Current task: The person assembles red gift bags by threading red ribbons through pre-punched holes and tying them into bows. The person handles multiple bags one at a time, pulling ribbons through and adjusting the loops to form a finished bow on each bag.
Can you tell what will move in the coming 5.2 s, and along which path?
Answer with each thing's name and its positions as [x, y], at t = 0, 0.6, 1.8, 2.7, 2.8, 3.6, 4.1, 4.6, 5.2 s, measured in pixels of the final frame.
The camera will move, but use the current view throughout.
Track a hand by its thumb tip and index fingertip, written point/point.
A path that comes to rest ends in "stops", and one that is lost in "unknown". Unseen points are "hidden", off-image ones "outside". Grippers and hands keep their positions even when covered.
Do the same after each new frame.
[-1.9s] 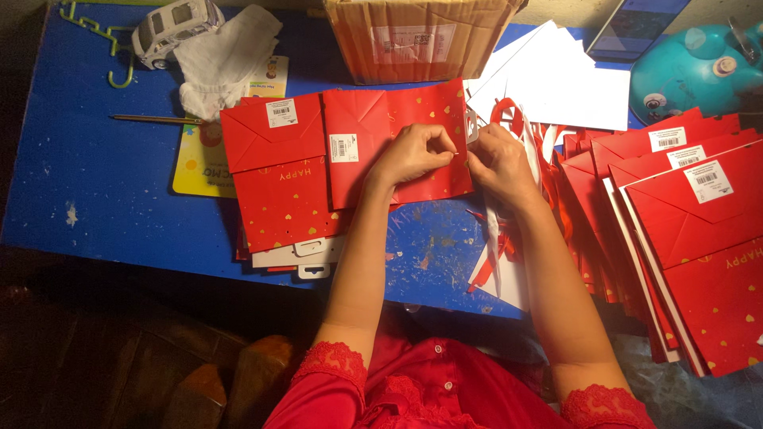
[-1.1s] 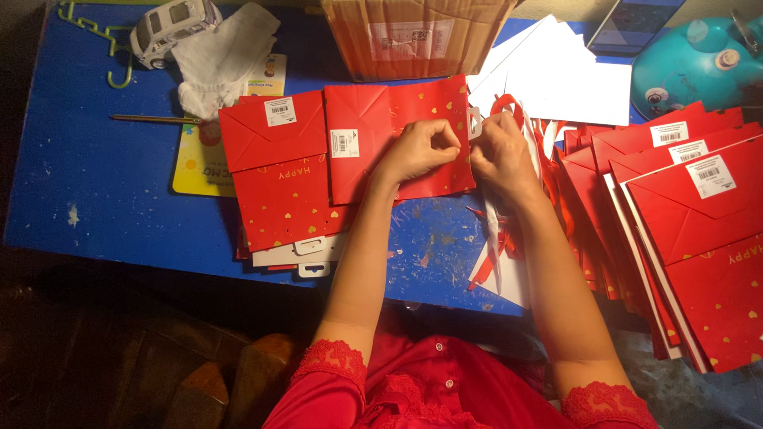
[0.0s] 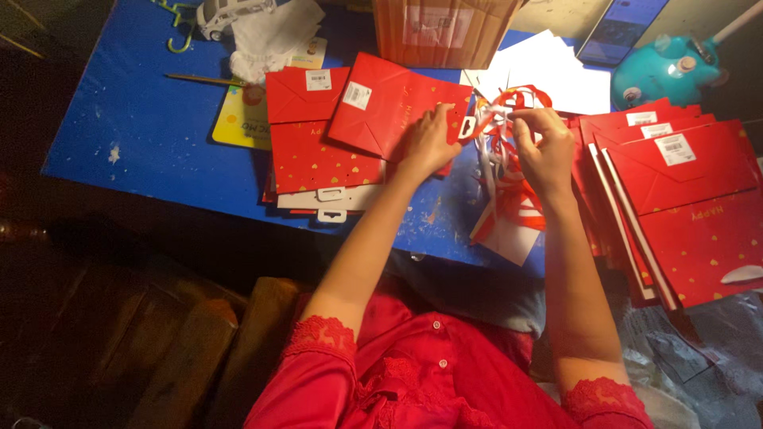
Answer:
red gift bag with gold hearts: [399, 114] [375, 113] [428, 149] [418, 111] [415, 108] [377, 165] [327, 144] [319, 152] [319, 152]
tangle of red and white ribbons: [510, 155] [516, 144] [499, 175] [499, 175] [499, 175] [499, 175] [499, 175] [524, 164] [530, 170]
left hand: [464, 143]/[451, 99] [405, 131]/[409, 126] [378, 88]/[377, 81] [350, 76]/[363, 70] [316, 75]/[351, 76] [339, 114]/[347, 101] [321, 154]/[307, 122] [423, 183]/[426, 147] [659, 331]/[682, 272]
right hand: [517, 121]/[512, 114] [473, 171]/[476, 144] [406, 165]/[411, 165] [525, 59]/[476, 75] [515, 67]/[478, 75] [446, 116]/[435, 93] [365, 157]/[371, 122] [473, 203]/[482, 195] [719, 304]/[755, 291]

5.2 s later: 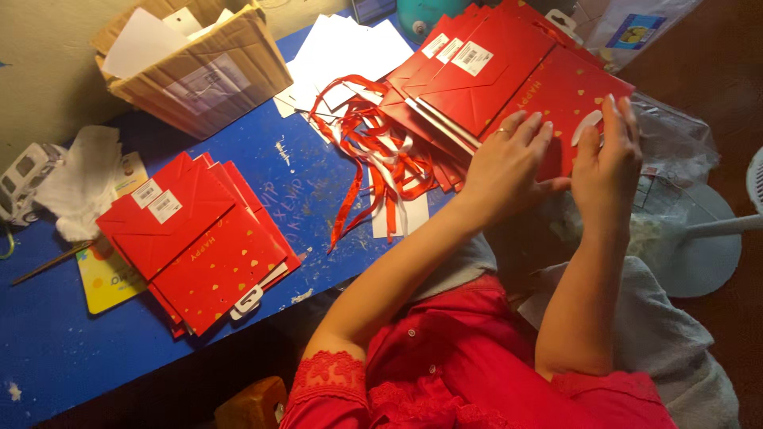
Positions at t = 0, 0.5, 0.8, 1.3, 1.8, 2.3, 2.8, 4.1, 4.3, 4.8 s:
red gift bag with gold hearts: [515, 98] [516, 96] [479, 81] [284, 149] [292, 171] [308, 180] [305, 177] stops
white ribbon handle: [587, 125] [576, 124] [502, 101] [317, 128] [324, 138] [337, 145] [334, 146] [331, 131] [336, 137] [331, 150]
left hand: [564, 180]/[547, 122] [526, 151]/[527, 141] [469, 161]/[468, 141] [308, 164]/[304, 152] [359, 237]/[357, 224] [323, 297]/[312, 295] [305, 343]/[298, 341] [343, 130]/[328, 132] [339, 137]/[335, 143] [330, 145]/[327, 149]
right hand: [591, 126]/[609, 96] [578, 133]/[599, 104] [504, 136]/[545, 78] [348, 133]/[336, 82] [344, 133]/[323, 108] [352, 140]/[332, 138] [348, 140]/[329, 137] [355, 123]/[338, 102] [350, 124]/[339, 102] [338, 136]/[327, 120]

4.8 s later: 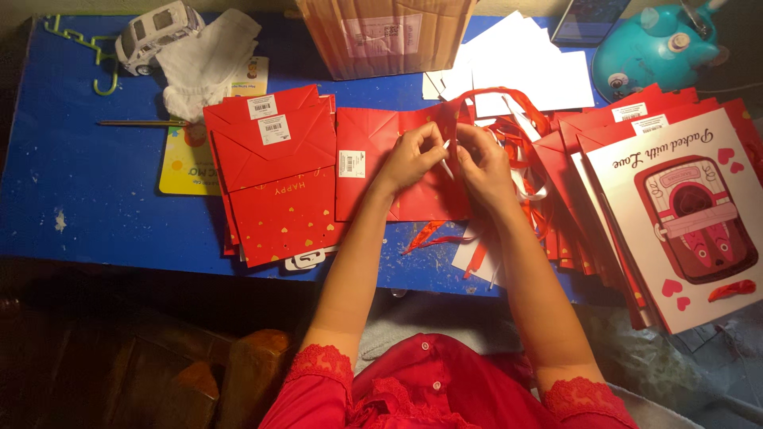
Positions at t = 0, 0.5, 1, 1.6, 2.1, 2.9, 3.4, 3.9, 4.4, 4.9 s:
red gift bag with gold hearts: [403, 163] [401, 164] [386, 165] [391, 169] [406, 171] [408, 174] [409, 168] stops
white ribbon handle: [446, 161] [442, 161] [424, 165] [426, 166] [444, 161] [458, 158] [452, 167] [450, 165] [449, 169] [444, 171]
left hand: [443, 150]/[436, 152] [453, 149]/[445, 140] [423, 147]/[424, 146] [421, 144]/[420, 145] [431, 141]/[428, 145] [457, 160]/[458, 150] [463, 153]/[461, 151] [457, 137]/[458, 137] [461, 156]/[459, 148] [444, 137]/[442, 137]
right hand: [457, 147]/[456, 126] [455, 144]/[450, 138] [438, 142]/[435, 138] [440, 146]/[437, 141] [460, 167]/[446, 142] [493, 154]/[487, 116] [507, 145]/[502, 126] [472, 147]/[470, 124] [469, 159]/[472, 155] [469, 156]/[468, 145]

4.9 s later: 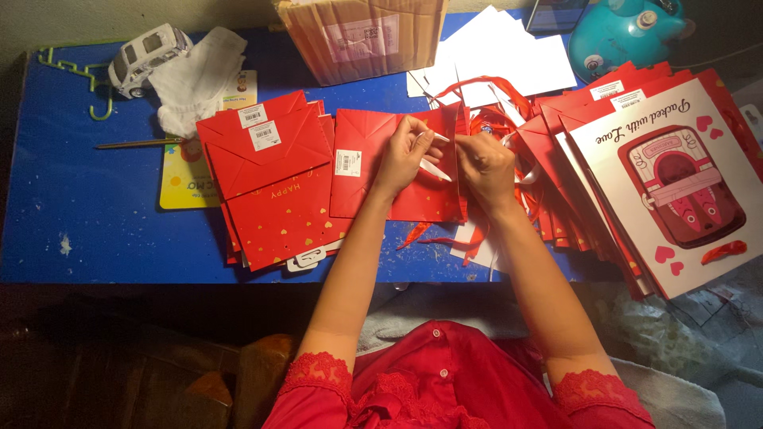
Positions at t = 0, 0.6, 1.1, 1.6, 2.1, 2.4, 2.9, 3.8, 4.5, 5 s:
white ribbon handle: [435, 164] [436, 170] [439, 174] [441, 173] [440, 168] [438, 158] [435, 155] [437, 154] [414, 157] [371, 126]
left hand: [433, 132]/[430, 133] [439, 138]/[437, 141] [446, 141]/[445, 143] [446, 137]/[445, 137] [448, 135]/[444, 137] [446, 138]/[443, 134] [448, 137]/[444, 132] [447, 137]/[439, 140] [382, 112]/[367, 107] [457, 161]/[438, 160]

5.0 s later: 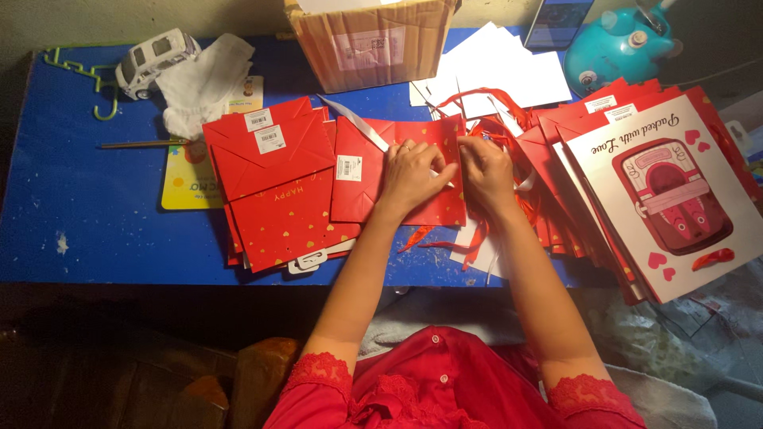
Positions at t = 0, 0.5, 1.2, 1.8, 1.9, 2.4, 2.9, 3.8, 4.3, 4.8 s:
red gift bag with gold hearts: [399, 170] [380, 160] [384, 156] [385, 156] [385, 156] [386, 156] [385, 155] [384, 155] [384, 154] [390, 149]
white ribbon handle: [372, 135] [364, 129] [364, 130] [369, 131] [369, 131] [373, 127] [371, 127] [379, 131] [382, 128] [415, 138]
left hand: [455, 171]/[436, 169] [428, 143]/[420, 151] [440, 163]/[432, 160] [453, 174]/[428, 164] [450, 168]/[429, 163] [445, 164]/[429, 162] [442, 164]/[428, 161] [437, 166]/[430, 161] [437, 162]/[432, 159] [443, 161]/[439, 160]
right hand: [464, 148]/[461, 138] [439, 175]/[434, 160] [453, 162]/[445, 154] [450, 168]/[445, 154] [450, 167]/[446, 156] [460, 153]/[460, 142] [446, 161]/[448, 155] [451, 165]/[448, 155] [448, 167]/[447, 158] [455, 159]/[455, 155]

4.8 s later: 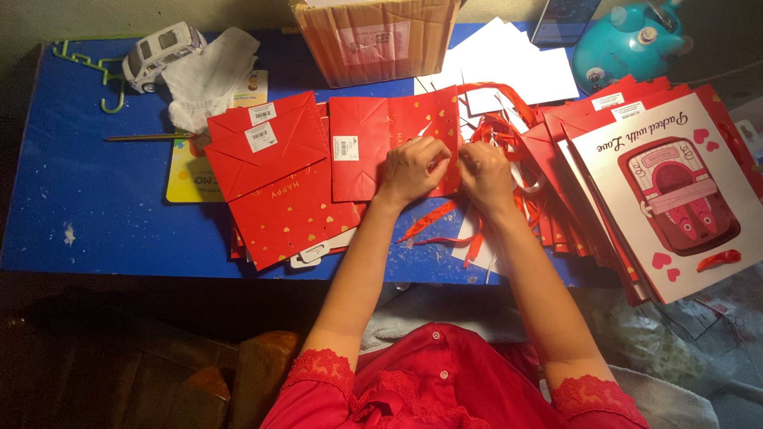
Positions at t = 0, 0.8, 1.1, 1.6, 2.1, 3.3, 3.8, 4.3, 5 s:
white ribbon handle: [420, 135] [431, 157] [434, 159] [432, 160] [431, 161] [434, 156] [439, 156] [442, 154] [446, 154]

